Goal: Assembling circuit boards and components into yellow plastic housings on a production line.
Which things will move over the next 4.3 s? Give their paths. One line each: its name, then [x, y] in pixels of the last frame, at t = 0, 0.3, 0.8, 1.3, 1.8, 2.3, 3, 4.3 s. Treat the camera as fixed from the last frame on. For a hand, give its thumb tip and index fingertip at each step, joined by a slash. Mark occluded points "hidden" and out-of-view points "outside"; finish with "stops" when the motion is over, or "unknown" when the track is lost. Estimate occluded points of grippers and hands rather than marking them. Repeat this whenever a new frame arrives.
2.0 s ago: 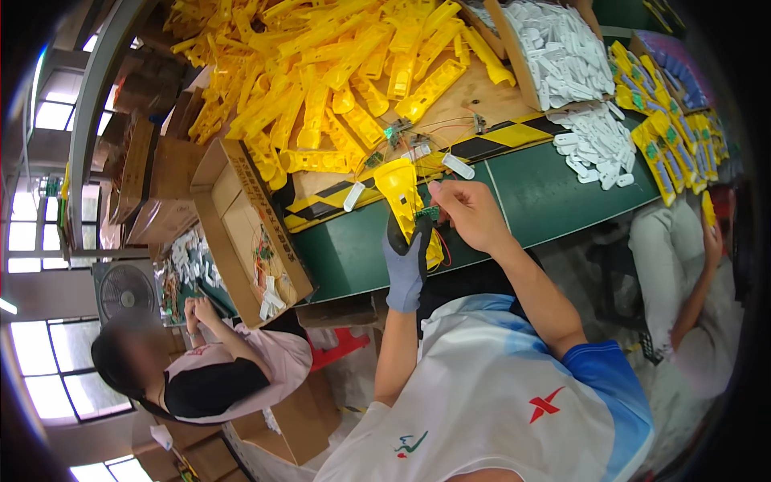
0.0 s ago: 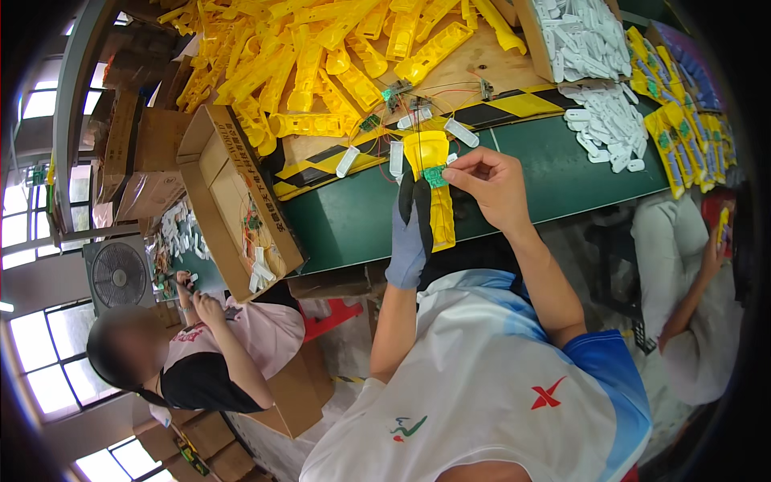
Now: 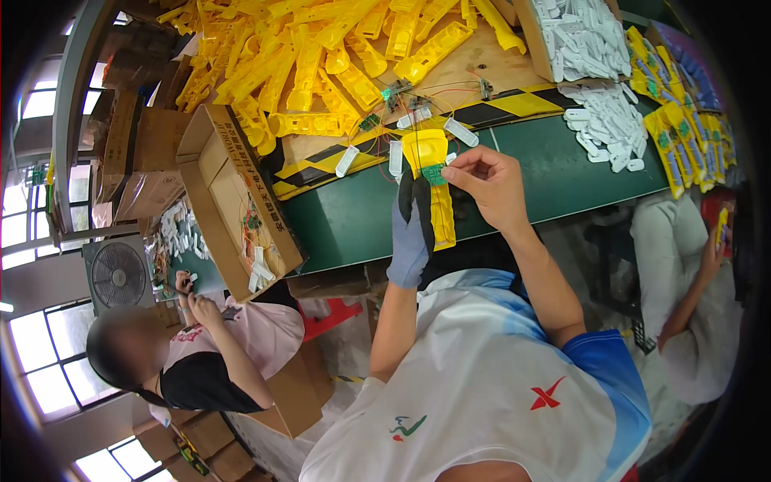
yellow plastic housing: [435, 190] [436, 191] [438, 198] [449, 197] [450, 196] [460, 192] [475, 184] [471, 193]
green circuit board with wires: [435, 176] [432, 175] [437, 181] [444, 184] [443, 183] [459, 180] [479, 172] [475, 183]
small white plastic cover: hidden hidden hidden hidden hidden [538, 137] [493, 176] [483, 182]
left hand: [423, 181]/[429, 169] [420, 181]/[428, 176] [422, 184]/[433, 177] [439, 186]/[436, 179] [446, 182]/[455, 180] [451, 179]/[463, 176] [477, 187]/[464, 164] [472, 197]/[466, 174]
right hand: [446, 173]/[448, 169] [448, 175]/[452, 181] [449, 179]/[454, 191] [460, 182]/[460, 190] [580, 141]/[581, 143] [550, 144]/[549, 133] [494, 180]/[493, 173] [486, 195]/[480, 171]

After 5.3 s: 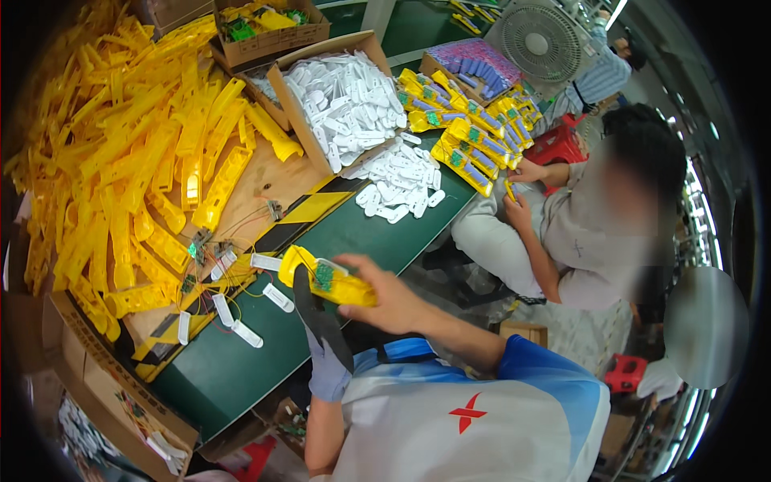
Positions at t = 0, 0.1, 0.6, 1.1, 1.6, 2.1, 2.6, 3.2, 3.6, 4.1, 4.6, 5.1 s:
yellow plastic housing: [330, 280] [376, 221] [461, 134] [446, 137] [446, 137] [446, 137] [446, 137] [446, 137] hidden hidden hidden hidden
green circuit board with wires: [323, 277] [372, 215] [448, 122] [434, 126] [434, 126] [434, 126] [434, 126] [434, 126] hidden hidden hidden hidden
small white plastic cover: [331, 265] [381, 207] hidden hidden hidden hidden hidden hidden hidden hidden hidden hidden
green circuit board with wires and white tab: [195, 251] [195, 251] [195, 251] [196, 247] [220, 231] [269, 240] [356, 249] hidden hidden hidden hidden hidden
yellow plastic housing: [222, 187] [222, 187] [222, 187] [222, 187] [222, 187] [222, 187] [214, 183] [247, 296] [268, 304] [268, 320] [193, 291] [181, 290]
left hand: [318, 301]/[293, 271] [315, 311]/[299, 283] [321, 328]/[311, 307] [245, 350]/[233, 324] [251, 358]/[249, 338] [227, 332]/[216, 316] [202, 219]/[189, 184] [223, 357]/[216, 347] [245, 354]/[226, 340] [243, 350]/[189, 309] [214, 298]/[211, 280] [200, 320]/[194, 286]
right hand: [345, 310]/[342, 260] [386, 254]/[398, 217] [455, 142]/[469, 127] [277, 264]/[284, 255] [225, 145]/[224, 136] [297, 130]/[296, 96] [344, 209]/[333, 200] [284, 257]/[263, 227] [304, 247]/[256, 252] [318, 272]/[276, 285] [302, 290]/[287, 287] [340, 282]/[321, 254]

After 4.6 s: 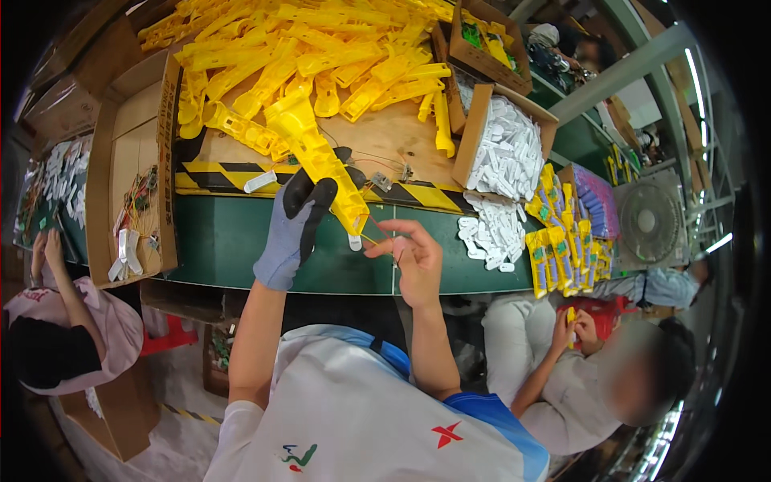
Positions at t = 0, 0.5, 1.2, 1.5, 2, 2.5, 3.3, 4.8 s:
green circuit board with wires and white tab: hidden hidden [399, 260] [376, 266] [374, 252] [359, 244] [358, 241] [361, 254]
yellow plastic housing: [318, 163] [321, 150] [290, 137] [305, 119] [348, 201] [312, 215] [321, 217] [332, 219]
left hand: [332, 182]/[334, 170] [318, 182]/[327, 159] [280, 139]/[314, 129] [289, 120]/[319, 117] [352, 245]/[351, 207] [335, 254]/[315, 222] [342, 249]/[330, 222] [351, 253]/[341, 230]
right hand: [395, 238]/[380, 228] [427, 256]/[426, 228] [389, 263]/[409, 252] [369, 279]/[373, 246] [380, 213]/[378, 242] [380, 209]/[368, 245] [370, 233]/[368, 240] [366, 264]/[365, 254]

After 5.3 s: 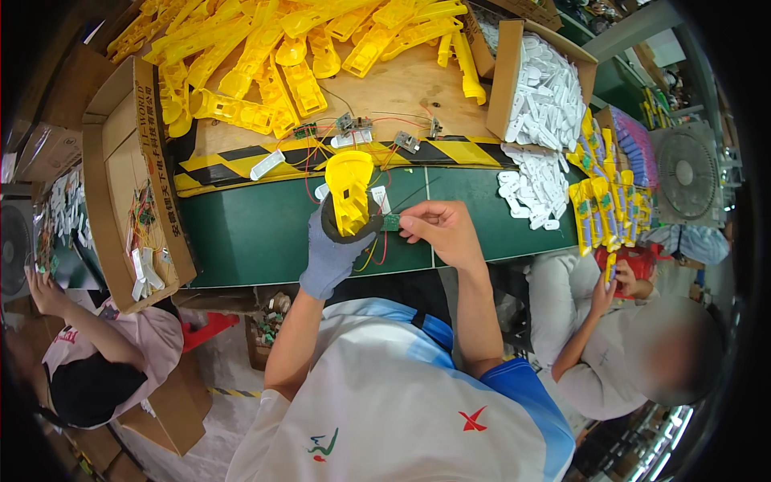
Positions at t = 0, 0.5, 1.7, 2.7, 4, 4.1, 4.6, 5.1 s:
green circuit board with wires and white tab: [390, 223] [395, 220] [381, 189] [379, 194] [364, 183] [364, 182] [351, 183] [356, 182]
yellow plastic housing: [349, 193] [361, 195] [372, 205] [373, 208] [362, 204] [363, 203] [352, 205] [356, 204]
left hand: [379, 224]/[364, 202] [387, 225]/[370, 201] [350, 194]/[376, 196] [357, 196]/[376, 197] [353, 186]/[370, 184] [354, 186]/[370, 183] [336, 187]/[362, 188] [338, 184]/[361, 180]
right hand: [403, 221]/[401, 220] [404, 214]/[403, 221] [397, 183]/[394, 180] [394, 188]/[392, 188] outside outside outside [489, 419]/[510, 430]

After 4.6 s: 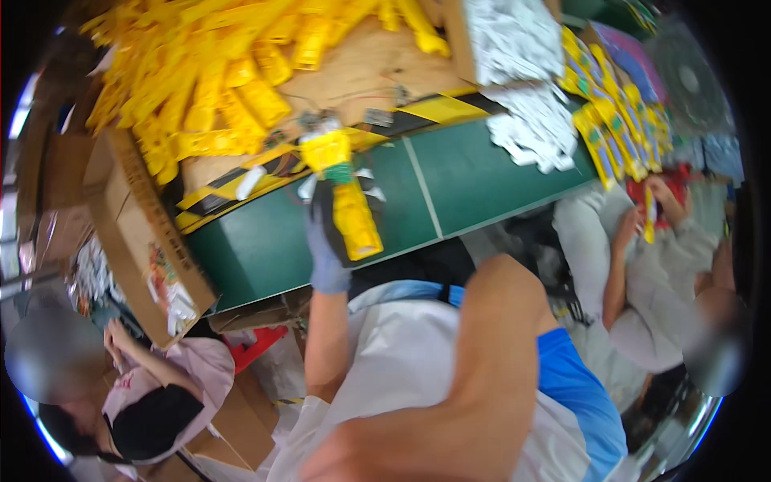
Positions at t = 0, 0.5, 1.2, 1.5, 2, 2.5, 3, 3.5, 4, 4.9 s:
green circuit board with wires and white tab: [337, 174] [341, 172] [347, 172] [359, 170] [365, 174] [341, 188] [339, 187] [314, 184] [326, 178] [348, 178]
yellow plastic housing: [345, 195] [346, 194] [353, 194] [364, 192] [369, 195] [349, 205] [353, 202] [327, 206] [338, 200] [368, 195]
left hand: [322, 182]/[351, 176] [322, 179]/[347, 168] [333, 182]/[353, 167] [347, 182]/[358, 169] [359, 183]/[362, 171] [350, 187]/[352, 183] [347, 186]/[344, 179] [313, 187]/[334, 189] [325, 182]/[348, 185] [377, 183]/[377, 171]
right hand: outside [401, 441]/[405, 465] [372, 201]/[373, 174] [371, 168]/[367, 158] [376, 171]/[372, 166] [452, 258]/[386, 218] [575, 466]/outside [592, 371]/[484, 428] [497, 280]/[351, 249] [601, 196]/[610, 179]

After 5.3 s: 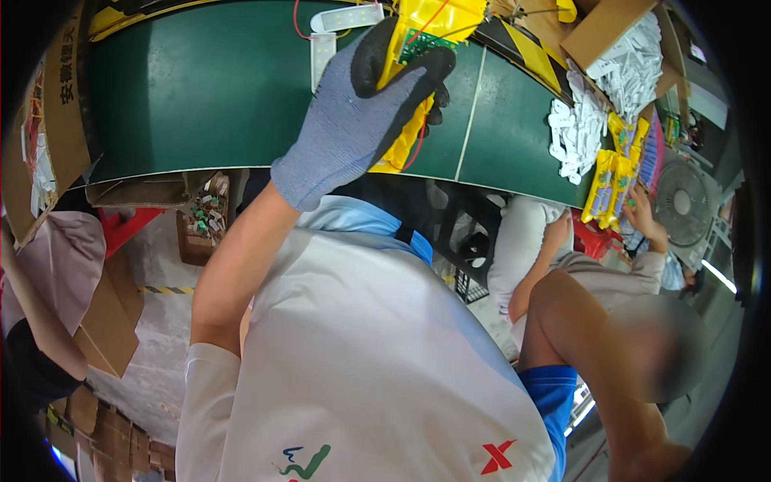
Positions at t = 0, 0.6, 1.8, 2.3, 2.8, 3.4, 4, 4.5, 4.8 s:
green circuit board with wires and white tab: [426, 48] [377, 56] [419, 65] [433, 70] [455, 73] [455, 73] [448, 73] [499, 89] [616, 158]
yellow plastic housing: [416, 78] [380, 70] [412, 84] [428, 88] [444, 85] [440, 90] [433, 89] [496, 98] [613, 165]
small white plastic cover: hidden hidden [458, 73] [459, 78] [461, 81] [462, 79] [458, 76] [512, 99] hidden
left hand: [445, 67]/[439, 55] [354, 60]/[353, 42] [415, 76]/[404, 43] [430, 82]/[420, 45] [450, 85]/[449, 39] [449, 89]/[450, 54] [440, 87]/[445, 59] [484, 106]/[456, 56] [470, 156]/[496, 92]
right hand: [552, 213]/[567, 208] [597, 171]/[607, 163] [465, 92]/[458, 77] [456, 107]/[461, 59] [454, 108]/[467, 60] [451, 107]/[464, 61] [451, 100]/[461, 61] [490, 164]/[499, 111] [592, 181]/[611, 177]

